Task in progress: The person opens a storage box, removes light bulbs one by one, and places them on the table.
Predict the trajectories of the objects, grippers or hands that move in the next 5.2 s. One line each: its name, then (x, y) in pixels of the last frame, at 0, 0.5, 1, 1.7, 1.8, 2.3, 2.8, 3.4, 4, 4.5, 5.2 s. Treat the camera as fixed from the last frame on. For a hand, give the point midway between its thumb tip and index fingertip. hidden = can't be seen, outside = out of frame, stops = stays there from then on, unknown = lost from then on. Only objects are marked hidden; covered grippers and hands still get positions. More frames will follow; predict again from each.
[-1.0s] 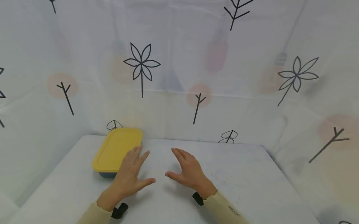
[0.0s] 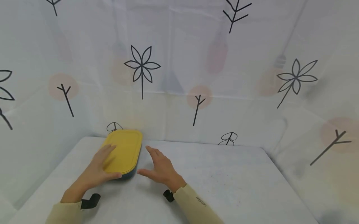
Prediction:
yellow plastic lid: (119, 151) (119, 151) (118, 152) (118, 151) (118, 151) (119, 151) (125, 149) (133, 150) (141, 151) (147, 151) (154, 151)
dark teal storage box: (120, 158) (120, 158) (120, 158) (120, 157) (120, 157) (121, 157) (126, 155) (135, 156) (142, 157) (148, 156) (155, 157)
left hand: (123, 160) (115, 160) (110, 161) stops
right hand: (146, 159) (139, 159) (136, 160) (135, 159) (135, 159) (136, 159) (142, 158) (151, 159) (160, 160) (166, 160) unknown

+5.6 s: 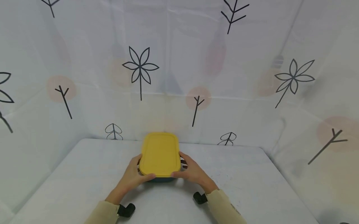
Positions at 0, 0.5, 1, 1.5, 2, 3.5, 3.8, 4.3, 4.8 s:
yellow plastic lid: (160, 154) (166, 154) (172, 154) stops
dark teal storage box: (161, 159) (167, 159) (173, 159) stops
left hand: (153, 164) (159, 164) (165, 164) stops

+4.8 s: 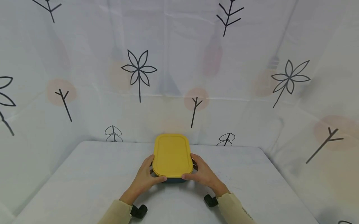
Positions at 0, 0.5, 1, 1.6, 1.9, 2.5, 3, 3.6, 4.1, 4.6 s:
yellow plastic lid: (173, 155) (172, 155) (173, 154) (172, 152) (171, 152) (162, 151) (150, 151) (138, 150) (129, 150) (124, 150)
left hand: (166, 165) (165, 165) (165, 165) (163, 163) (162, 162) (153, 162) (141, 164) (127, 164) (118, 162) (112, 162)

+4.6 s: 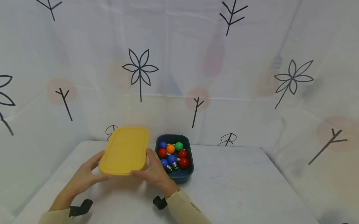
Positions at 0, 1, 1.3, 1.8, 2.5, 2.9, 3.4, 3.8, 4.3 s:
yellow plastic lid: (125, 151) (120, 156) (120, 157) (119, 160) (120, 162) (121, 162) (121, 166) stops
left hand: (113, 162) (107, 167) (107, 168) (108, 170) (108, 172) (109, 173) (110, 173) (111, 171) (116, 163)
right hand: (140, 160) (134, 166) (134, 167) (134, 170) (136, 172) (137, 172) (138, 172) (137, 169) (139, 162)

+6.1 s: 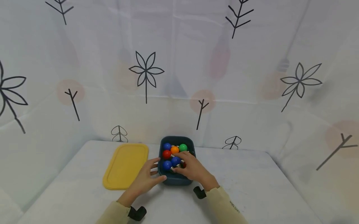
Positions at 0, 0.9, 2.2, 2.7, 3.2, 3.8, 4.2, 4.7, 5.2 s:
blue light bulb: (176, 162) (176, 161) (175, 161) (176, 158) (190, 149) (201, 148) (203, 151) (203, 154) (203, 154)
right hand: (178, 163) (176, 163) (177, 164) (179, 159) (191, 150) (204, 149) (205, 152) stops

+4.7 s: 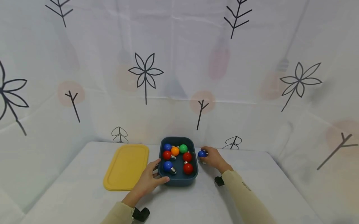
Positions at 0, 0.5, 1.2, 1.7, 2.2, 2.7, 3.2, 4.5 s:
red light bulb: (188, 168) (188, 168) (188, 168) (188, 168) (188, 168) (188, 168) (187, 167) (178, 166)
right hand: (206, 154) (206, 154) (209, 153) (205, 152) (194, 158) (189, 165) (187, 168) (180, 170)

